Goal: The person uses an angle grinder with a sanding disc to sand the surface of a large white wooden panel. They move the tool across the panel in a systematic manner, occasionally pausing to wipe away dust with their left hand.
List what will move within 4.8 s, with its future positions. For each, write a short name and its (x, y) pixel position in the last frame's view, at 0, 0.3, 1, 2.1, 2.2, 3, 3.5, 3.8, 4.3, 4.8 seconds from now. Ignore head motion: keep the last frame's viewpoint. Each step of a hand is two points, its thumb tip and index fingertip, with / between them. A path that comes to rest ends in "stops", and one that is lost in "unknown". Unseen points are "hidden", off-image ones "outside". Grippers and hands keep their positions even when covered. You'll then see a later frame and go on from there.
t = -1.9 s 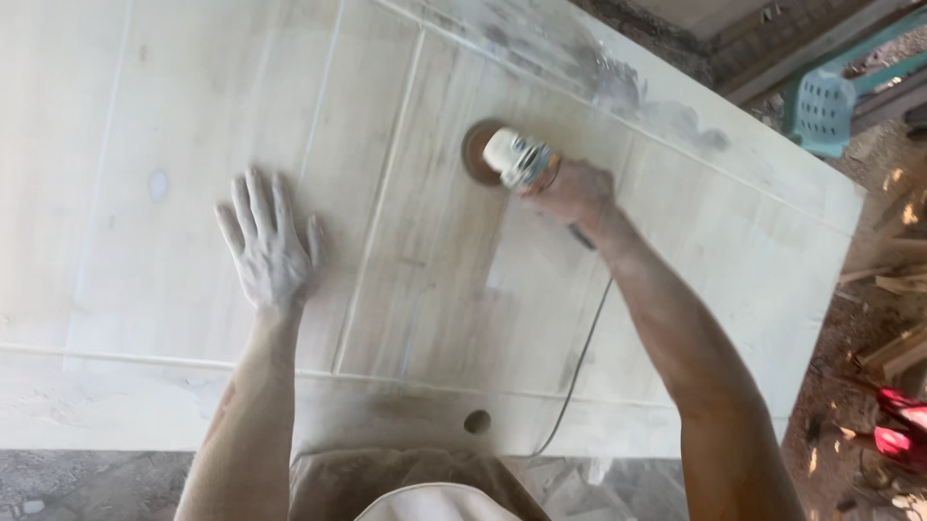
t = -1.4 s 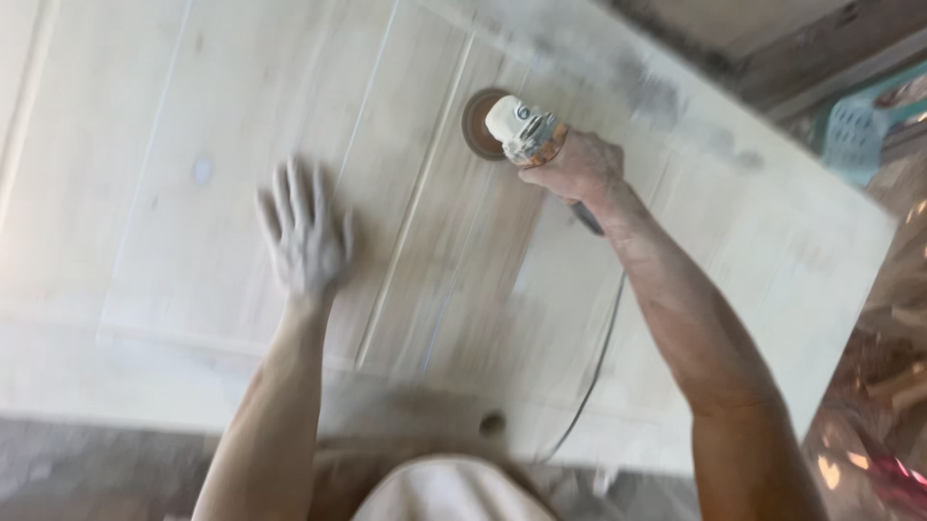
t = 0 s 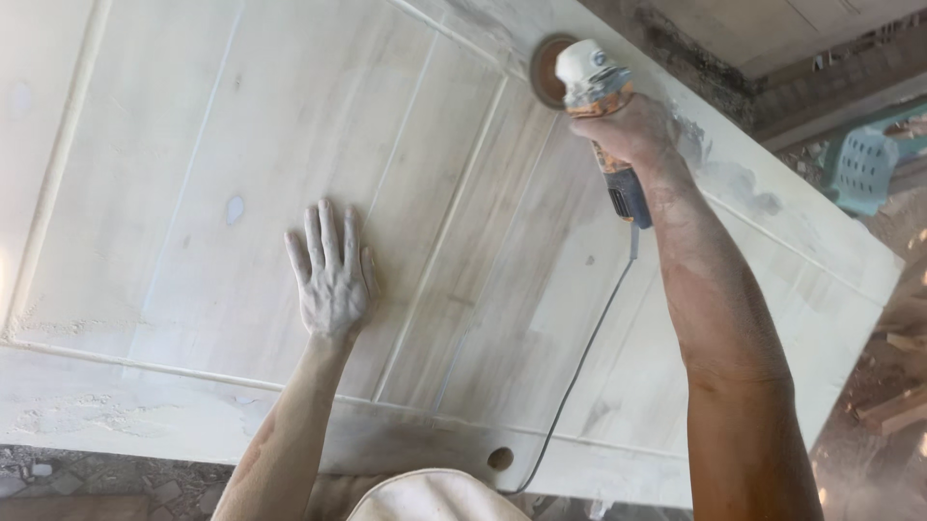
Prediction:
orange angle grinder with sanding disc: (600, 98) (592, 134) (484, 384) (530, 420) (523, 441) (641, 141) (581, 338) (530, 459) (569, 255) (639, 199)
left hand: (368, 252)/(348, 210) (369, 255)/(347, 214) (365, 248)/(342, 207) (384, 261)/(363, 217) (384, 264)/(359, 220) (429, 289)/(406, 242) (436, 289)/(412, 247) (453, 291)/(432, 249) (426, 300)/(422, 257) (420, 287)/(415, 245)
right hand: (576, 130)/(601, 117) (568, 160)/(591, 138) (480, 401)/(505, 360) (515, 438)/(551, 417) (509, 461)/(544, 433) (620, 173)/(641, 152) (568, 357)/(606, 336) (526, 476)/(551, 441) (548, 280)/(581, 256) (617, 224)/(644, 214)

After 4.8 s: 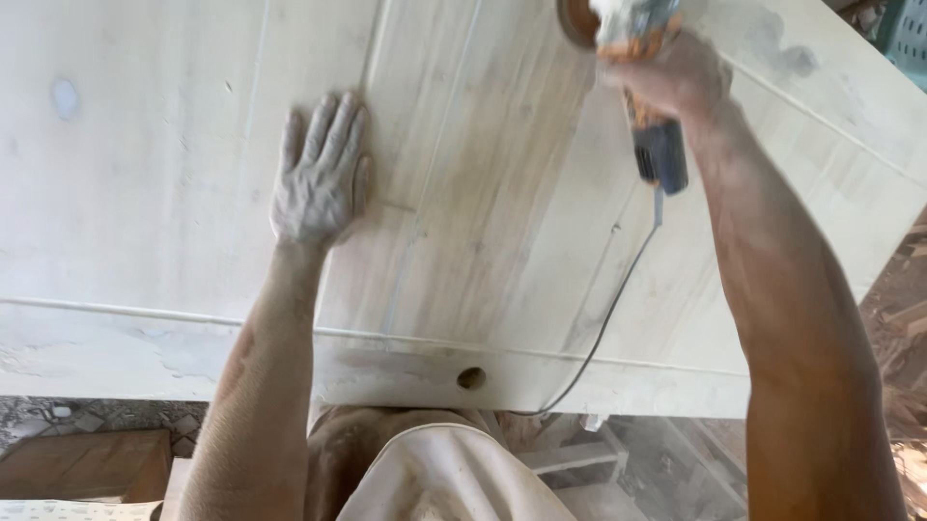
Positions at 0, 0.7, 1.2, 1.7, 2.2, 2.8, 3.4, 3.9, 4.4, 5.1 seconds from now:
orange angle grinder with sanding disc: (637, 41) (544, 373) (588, 192) (553, 25) (465, 270) (513, 145) (522, 219) outside (547, 184) (521, 300)
left hand: (367, 160)/(357, 109) (521, 265)/(540, 226) (443, 53)/outside (433, 252)/(436, 201) (466, 305)/(463, 280) (505, 166)/(493, 188) (523, 244)/(522, 270) outside/(607, 70) (547, 206)/(554, 248) (526, 334)/(515, 367)
right hand: (609, 76)/(643, 64) (531, 394)/(559, 367) (570, 214)/(604, 192) (528, 79)/(559, 72) (464, 298)/(491, 251) (500, 185)/(519, 149) (519, 255)/(538, 198) (631, 42)/(635, 3) (559, 219)/(564, 148) (518, 334)/(530, 282)

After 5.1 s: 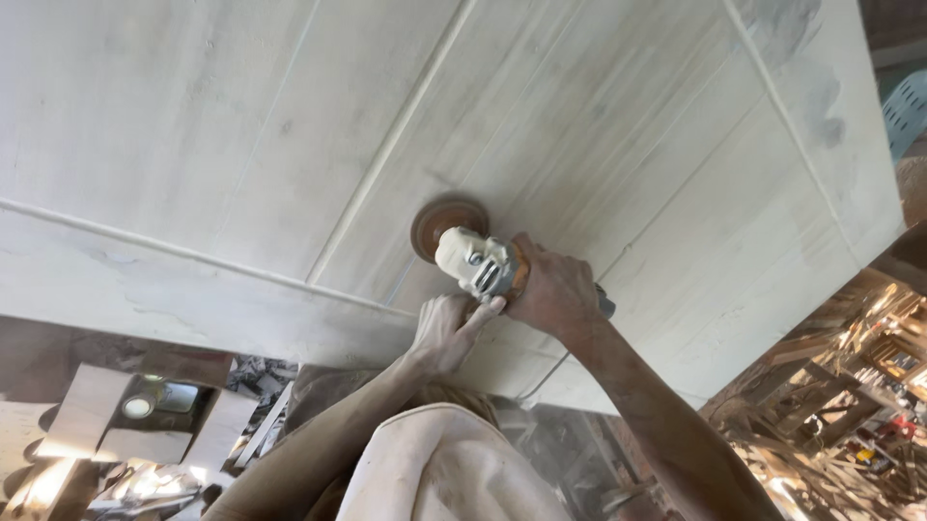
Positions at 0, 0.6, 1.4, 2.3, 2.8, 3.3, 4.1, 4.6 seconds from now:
orange angle grinder with sanding disc: (501, 271) (704, 89) (541, 213) (579, 233) (708, 37) (574, 191) (648, 122) (563, 242)
left hand: (499, 305)/(475, 332) (707, 115)/(645, 177) (536, 250)/(516, 283) (576, 263)/(536, 297) (718, 43)/(660, 130) (581, 218)/(564, 264) (658, 145)/(608, 184) (580, 231)/(542, 213)
right hand: (490, 303)/(516, 256) (670, 142)/(699, 87) (525, 248)/(552, 190) (564, 263)/(593, 213) (682, 85)/(698, 67) (562, 230)/(597, 173) (611, 179)/(665, 105) (548, 267)/(577, 220)

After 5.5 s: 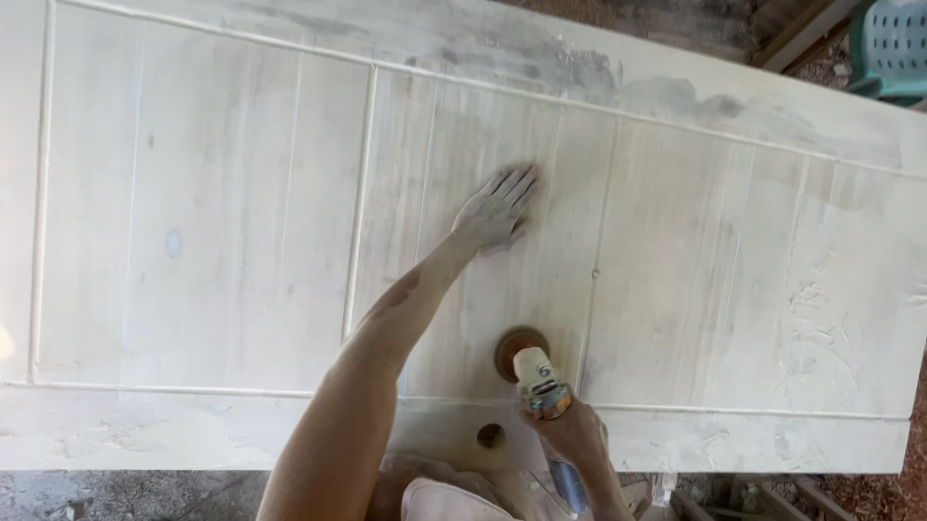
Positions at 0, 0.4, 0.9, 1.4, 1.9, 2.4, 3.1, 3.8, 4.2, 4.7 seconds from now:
orange angle grinder with sanding disc: (546, 399) (502, 422) (539, 245) (563, 160) (472, 244) (374, 301) (387, 263) (423, 242) (470, 371) (480, 240)
left hand: (526, 208)/(533, 165) (406, 164)/(387, 117) (447, 291)/(427, 246) (431, 247)/(425, 205) (408, 395)/(388, 351) (238, 255)/(203, 230) (246, 234)/(220, 212) (260, 233)/(239, 209) (247, 240)/(212, 221) (340, 237)/(311, 198)
right hand: (522, 410)/(550, 388) (493, 446)/(513, 401) (529, 270)/(551, 239) (541, 183)/(548, 172) (467, 277)/(487, 246) (371, 324)/(392, 283) (371, 287)/(402, 258) (404, 269)/(442, 240) (461, 401)/(484, 351) (463, 265)/(496, 249)

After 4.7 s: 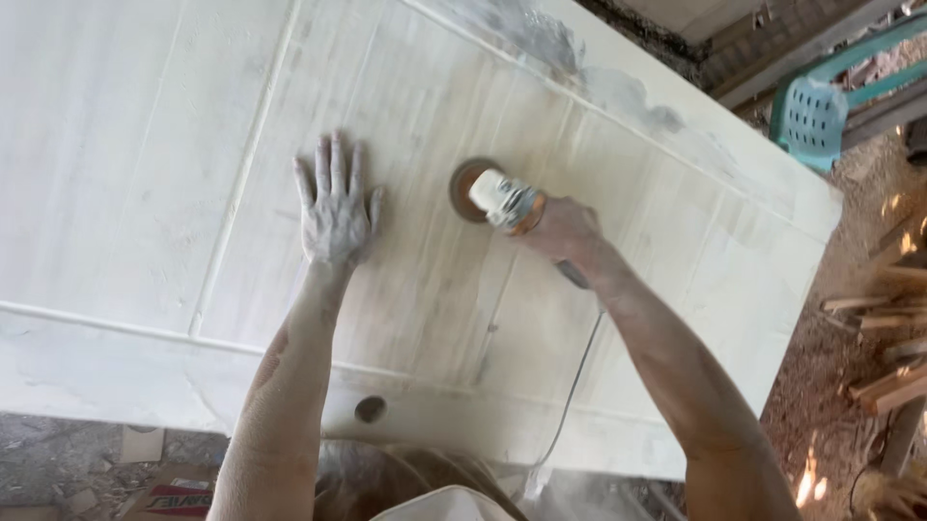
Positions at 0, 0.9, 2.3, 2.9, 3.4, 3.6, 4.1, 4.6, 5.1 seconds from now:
orange angle grinder with sanding disc: (521, 211) (551, 78) (500, 438) (493, 318) (497, 29) (492, 73) (499, 137) (373, 165) (443, 352)
left hand: (383, 192)/(355, 144) (383, 175)/(375, 106) (461, 298)/(470, 242) (372, 210)/(377, 154) (325, 186)/(324, 122) (368, 158)/(364, 101) (360, 236)/(378, 189) (213, 219)/(208, 169) (306, 259)/(296, 211)
right hand: (505, 235)/(533, 223) (527, 111)/(536, 99) (493, 459)/(515, 432) (477, 335)/(510, 301) (474, 71)/(493, 67) (476, 106)/(488, 83) (481, 160)/(493, 148) (371, 203)/(398, 177) (444, 382)/(454, 327)

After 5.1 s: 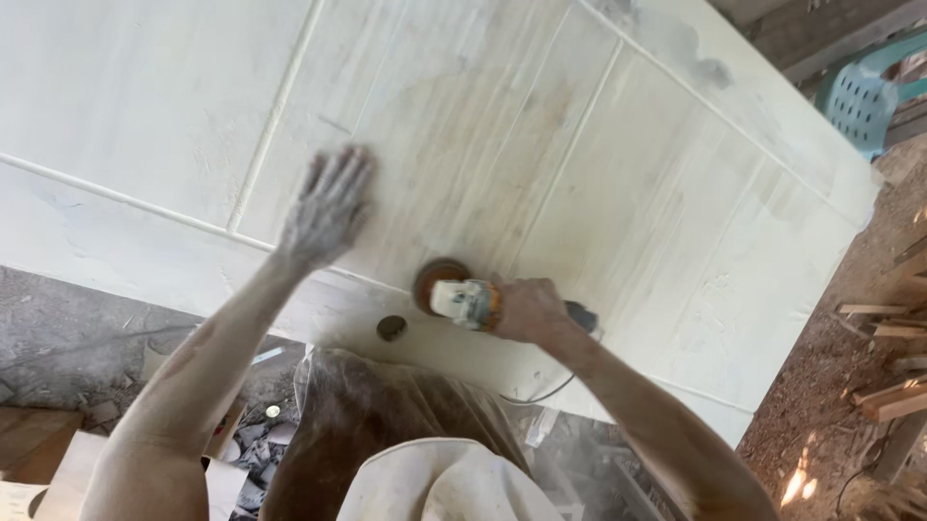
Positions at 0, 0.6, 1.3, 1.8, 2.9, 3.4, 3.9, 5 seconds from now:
orange angle grinder with sanding disc: (484, 305) (562, 154) (499, 209) (506, 287) (484, 340) (534, 158) (461, 218) (451, 372)
left hand: (373, 202)/(368, 155) (475, 305)/(489, 263) (461, 378)/(458, 374) (510, 294)/(510, 308) (487, 362)/(482, 389) (535, 159)/(524, 198) (485, 234)/(484, 247) (451, 395)/(453, 404)
right hand: (484, 331)/(496, 284) (553, 189)/(577, 172) (494, 242)/(520, 200) (503, 308)/(524, 274) (490, 371)/(502, 318) (516, 199)/(534, 191) (429, 281)/(444, 273) (459, 397)/(475, 361)

